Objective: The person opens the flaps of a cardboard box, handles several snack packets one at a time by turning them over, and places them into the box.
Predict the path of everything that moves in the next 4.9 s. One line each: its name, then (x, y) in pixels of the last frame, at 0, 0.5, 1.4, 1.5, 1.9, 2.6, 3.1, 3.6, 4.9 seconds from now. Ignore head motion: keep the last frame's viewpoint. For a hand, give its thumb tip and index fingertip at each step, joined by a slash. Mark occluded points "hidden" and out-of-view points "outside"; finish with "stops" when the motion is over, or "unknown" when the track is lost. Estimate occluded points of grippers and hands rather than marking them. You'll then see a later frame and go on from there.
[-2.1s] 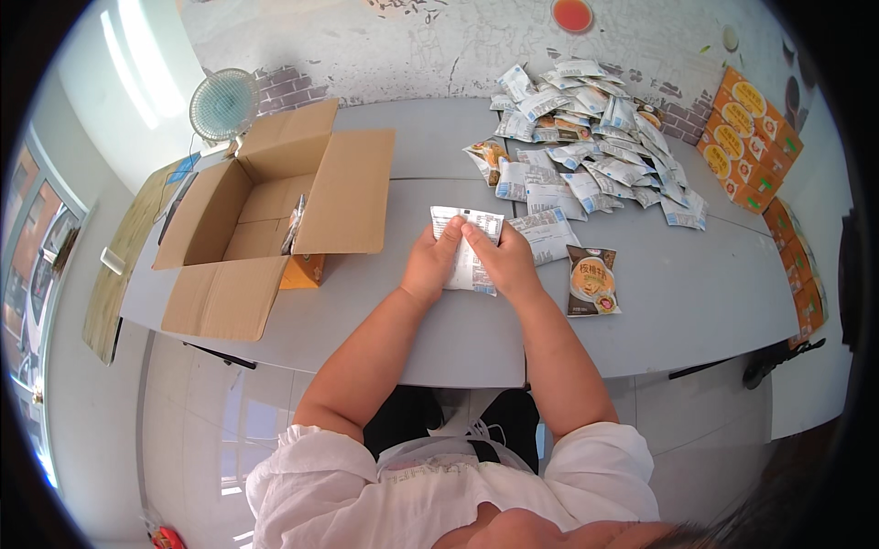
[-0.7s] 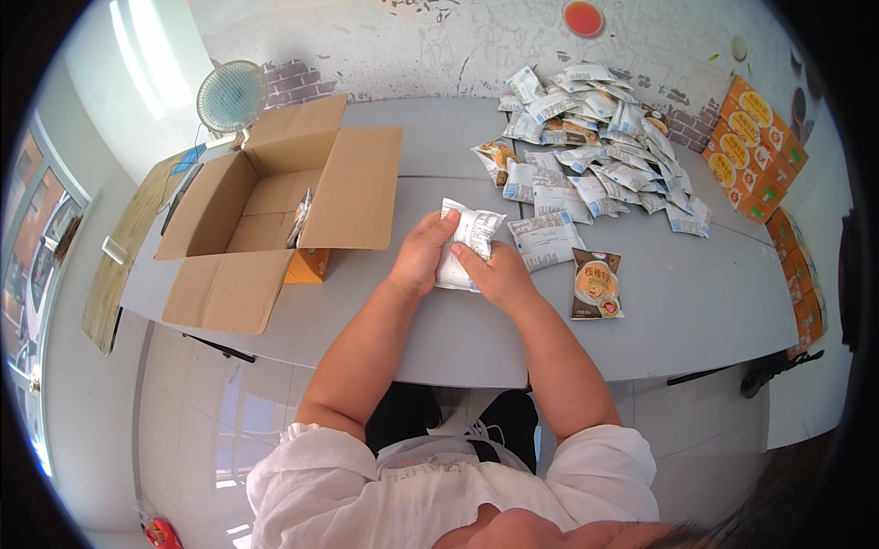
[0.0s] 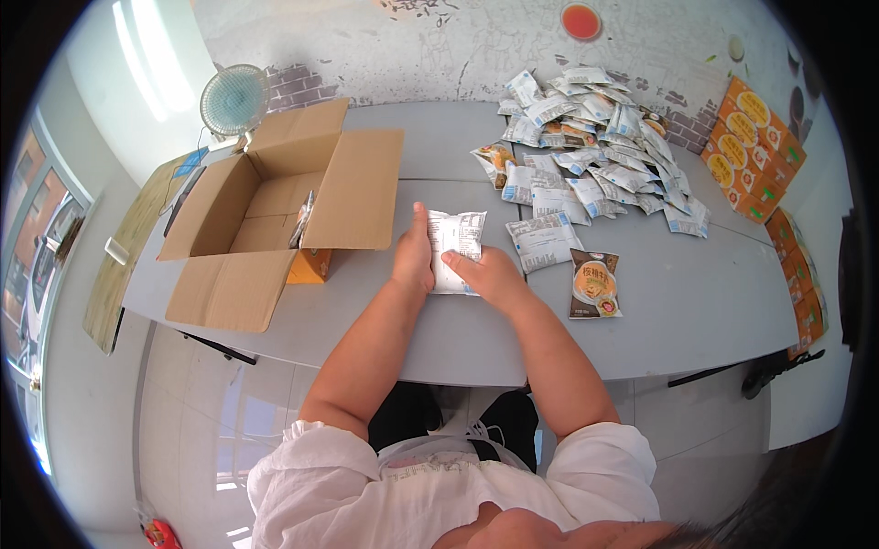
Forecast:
white and dark brown snack packet: (456, 251) (457, 217) (467, 249) (469, 250) (451, 226) (486, 244) (488, 243) (491, 240) (461, 232)
left hand: (418, 207)/(443, 218) (397, 200)/(426, 202) (441, 210)/(446, 226) (442, 211)/(446, 227) (410, 209)/(429, 214) (472, 250)/(485, 249) (487, 248)/(493, 245) (489, 247)/(489, 246) (470, 239)/(467, 231)
right hand: (447, 257)/(453, 262) (481, 229)/(476, 229) (484, 222)/(482, 242) (488, 219)/(486, 245) (491, 213)/(469, 222) (501, 216)/(490, 218) (513, 206)/(503, 219) (496, 214)/(506, 229) (477, 436)/(482, 432)

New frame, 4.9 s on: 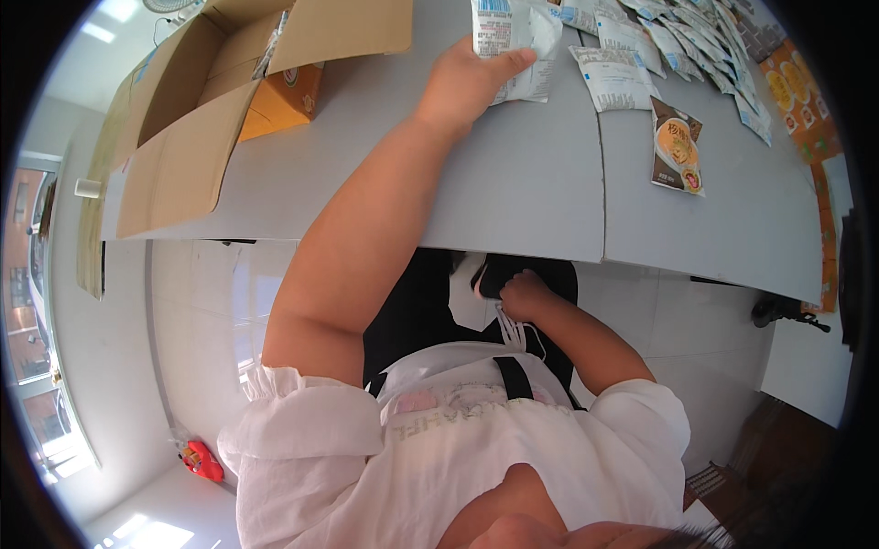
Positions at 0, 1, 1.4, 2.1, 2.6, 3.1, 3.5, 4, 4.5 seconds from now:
white and dark brown snack packet: (515, 45) (530, 63) (530, 77) (524, 64) (522, 52) (549, 71) (216, 10) (272, 49) (255, 65)
left hand: (533, 54)/(523, 47) (543, 51)/(539, 49) (542, 50)/(538, 49) (544, 52)/(537, 53) (538, 58)/(535, 47) (552, 76)/(540, 57) (216, 24)/(206, 28) (269, 33)/(258, 69) (183, 214)/(173, 200)
right hand: (507, 307)/(512, 303) (489, 309)/(496, 303) (486, 300)/(494, 295) (478, 285)/(488, 282) (494, 291)/(502, 294) (496, 282)/(503, 286) (492, 277)/(500, 282) (496, 274)/(504, 278) (506, 277)/(515, 279)

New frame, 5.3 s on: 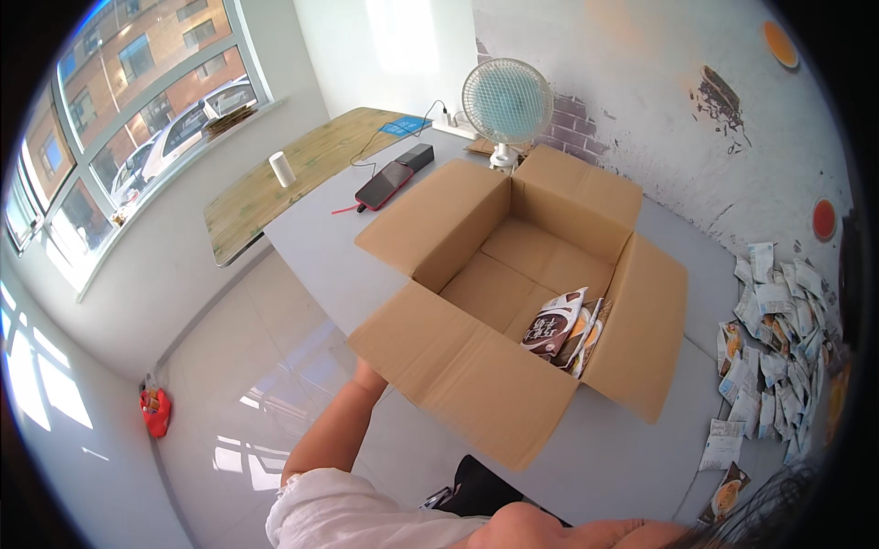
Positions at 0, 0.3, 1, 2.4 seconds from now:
left hand: (398, 336)/(399, 326) (406, 338)/(407, 333) (418, 360)/(417, 344) (412, 323)/(419, 326)
right hand: (543, 501)/(544, 506) (555, 494)/(555, 501) (569, 491)/(567, 503) (631, 514)/(632, 537)

